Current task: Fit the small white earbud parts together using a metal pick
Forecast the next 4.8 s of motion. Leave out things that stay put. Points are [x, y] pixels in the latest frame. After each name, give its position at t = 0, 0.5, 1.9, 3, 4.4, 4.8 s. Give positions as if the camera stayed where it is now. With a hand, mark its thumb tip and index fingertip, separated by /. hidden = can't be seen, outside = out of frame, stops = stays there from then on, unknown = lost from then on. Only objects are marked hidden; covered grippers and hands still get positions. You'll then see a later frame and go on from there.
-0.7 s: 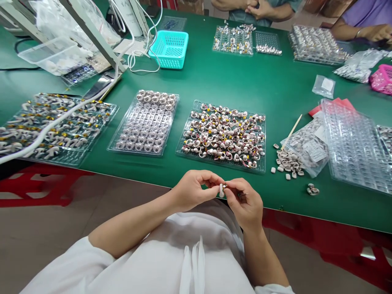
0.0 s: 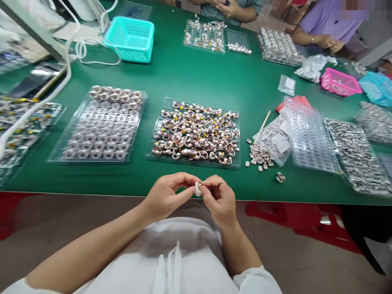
metal tweezers: [214, 187] [274, 166] [253, 160] [209, 186] [213, 186] [215, 189]
white clip earbud: [198, 189] [202, 180] [196, 175] [191, 181] [195, 185] [197, 185]
left hand: [200, 188]/[203, 186] [203, 181]/[204, 181] [198, 177]/[199, 175] [193, 180]/[194, 177] [192, 183]/[198, 179] [194, 184]/[200, 179]
right hand: [204, 189]/[202, 188] [272, 166]/[268, 159] [253, 162]/[253, 164] [204, 187]/[201, 182] stops

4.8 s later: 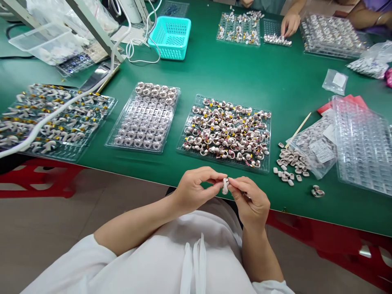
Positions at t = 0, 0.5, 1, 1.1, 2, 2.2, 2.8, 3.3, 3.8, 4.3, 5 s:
metal tweezers: [244, 193] [243, 185] [242, 184] [243, 184] [236, 196] [235, 197] [244, 202] [230, 196] [216, 190] [223, 201] [220, 215]
white clip earbud: [225, 185] [227, 187] [226, 186] [226, 186] [220, 196] [225, 197] [232, 198] [214, 184] [212, 177] [216, 184] [214, 186]
left hand: [223, 183]/[228, 180] [222, 184]/[230, 180] [220, 183]/[233, 180] [222, 185]/[234, 181] [226, 194]/[226, 183] [228, 192]/[226, 180] [228, 206]/[238, 182] [221, 207]/[225, 179] [212, 173]/[210, 175] [216, 178]/[213, 181] [220, 194]/[223, 183]
right hand: [230, 189]/[229, 182] [230, 187]/[225, 179] [230, 187]/[226, 179] [230, 186]/[226, 179] [224, 196]/[220, 187] [224, 198]/[218, 185] [224, 197]/[219, 191] [217, 188]/[212, 182] [216, 183]/[210, 168] [215, 189]/[213, 174] [214, 191]/[212, 178]

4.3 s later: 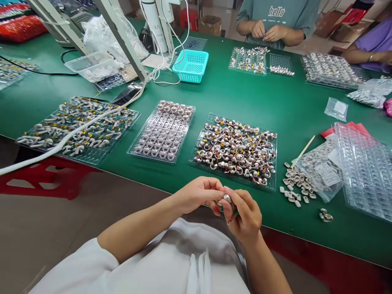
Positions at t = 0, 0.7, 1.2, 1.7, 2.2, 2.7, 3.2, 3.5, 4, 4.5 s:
metal tweezers: [233, 216] [230, 230] [237, 225] [236, 212] [254, 210] [255, 179] [266, 186] [260, 193] [262, 205] [253, 203]
white clip earbud with yellow-taped battery: hidden hidden hidden hidden hidden [249, 173] [247, 180] [239, 190] [241, 204] [233, 204]
left hand: [228, 193]/[223, 195] [231, 209]/[233, 198] [222, 206]/[224, 198] [179, 117]/[181, 118] [177, 120]/[181, 120] [216, 169]/[223, 167] [230, 190]/[234, 175] [237, 195]/[243, 184] [233, 195]/[238, 190] [239, 206]/[239, 202]
right hand: [225, 203]/[226, 188] [225, 205]/[224, 192] [224, 207]/[221, 191] [227, 203]/[222, 190] [246, 201]/[242, 192] [251, 176]/[251, 175] [252, 184]/[250, 183] [246, 192]/[243, 192] [247, 203]/[243, 201] [245, 203]/[239, 195]

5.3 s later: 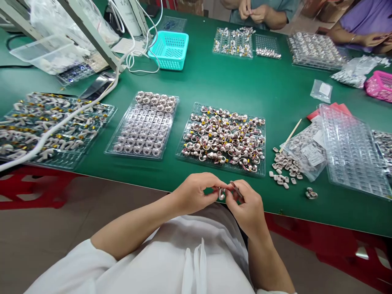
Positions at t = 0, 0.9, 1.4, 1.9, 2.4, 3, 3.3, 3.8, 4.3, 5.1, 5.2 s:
metal tweezers: [237, 191] [237, 190] [236, 190] [236, 199] [238, 192] [236, 195] [236, 199] [237, 198] [237, 193] stops
left hand: [219, 191]/[230, 189] [225, 187]/[223, 184] [228, 191]/[225, 188] [229, 190]/[225, 188] [227, 188]/[224, 185] [227, 191]/[223, 189] [228, 193]/[223, 191] [227, 193]/[221, 190] [228, 192]/[223, 190] stops

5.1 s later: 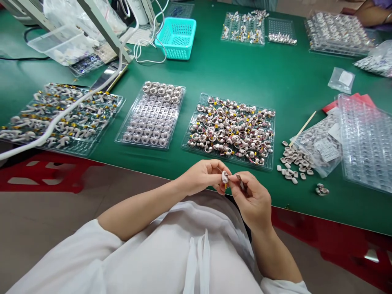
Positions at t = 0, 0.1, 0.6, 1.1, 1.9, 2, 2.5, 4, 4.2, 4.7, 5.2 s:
metal tweezers: [241, 183] [241, 185] [239, 182] [244, 176] [239, 176] [239, 176] [238, 180] [230, 195] [227, 196] [223, 198] [270, 193]
left hand: [233, 179]/[230, 177] [232, 181]/[230, 178] [232, 185]/[228, 179] [232, 182]/[234, 175] [225, 180]/[227, 179] [225, 180]/[227, 179] [224, 182]/[228, 182] [227, 182]/[227, 175] stops
right hand: [233, 184]/[229, 180] [232, 185]/[228, 182] [233, 185]/[230, 186] [235, 180]/[234, 180] [231, 179]/[229, 181] [231, 179]/[229, 181] [231, 182]/[228, 184] [231, 191]/[225, 186] [231, 191]/[223, 185] [230, 193]/[220, 188] [259, 189]/[250, 180]

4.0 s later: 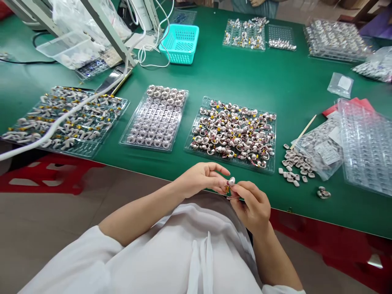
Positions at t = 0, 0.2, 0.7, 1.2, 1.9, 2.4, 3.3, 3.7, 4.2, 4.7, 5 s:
metal tweezers: [233, 198] [230, 198] [226, 201] [273, 195] [263, 200] [259, 198] [259, 205] [261, 203] [256, 186] stops
white clip earbud with yellow-taped battery: [231, 183] [229, 182] [229, 184] [225, 182] [227, 175] [225, 175] [226, 177] [225, 180] [225, 184] stops
left hand: [230, 184]/[229, 177] [230, 181]/[230, 181] [230, 186]/[231, 184] [231, 184]/[230, 179] [230, 174]/[230, 170] [231, 175]/[230, 171] [230, 177]/[230, 172] [227, 180]/[229, 176] [228, 185]/[231, 178] [231, 181]/[233, 181] [234, 182]/[234, 180]
right hand: [234, 193]/[228, 188] [234, 193]/[227, 187] [233, 196]/[224, 190] [262, 191]/[253, 182] [254, 198]/[256, 191] [249, 197]/[251, 191] [246, 201]/[247, 196] [246, 200]/[247, 192] [252, 187]/[250, 184] stops

